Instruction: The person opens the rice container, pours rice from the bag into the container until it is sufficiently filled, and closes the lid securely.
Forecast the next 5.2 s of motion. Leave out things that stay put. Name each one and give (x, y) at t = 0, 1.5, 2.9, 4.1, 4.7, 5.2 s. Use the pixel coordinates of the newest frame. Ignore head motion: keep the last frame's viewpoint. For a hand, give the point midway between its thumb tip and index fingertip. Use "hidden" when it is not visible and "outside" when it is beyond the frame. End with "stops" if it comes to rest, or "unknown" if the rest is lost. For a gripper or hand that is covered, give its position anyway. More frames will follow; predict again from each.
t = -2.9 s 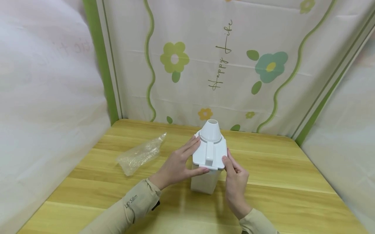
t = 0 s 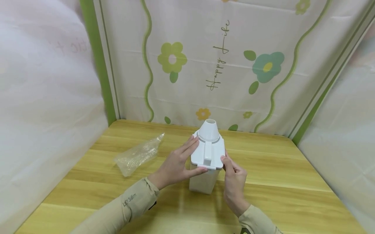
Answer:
right hand: (222, 157) (222, 159) (222, 164) (221, 159) (222, 160) (222, 162)

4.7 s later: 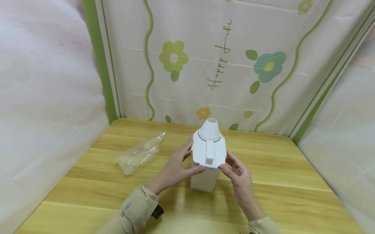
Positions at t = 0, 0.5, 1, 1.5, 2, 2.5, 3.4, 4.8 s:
translucent rice container with white lid: (207, 157) (207, 156) (207, 156) (208, 156) (208, 157) (208, 157) (208, 156) (209, 149)
left hand: (199, 153) (197, 154) (196, 155) (197, 155) (197, 155) (196, 154) (196, 154) (199, 145)

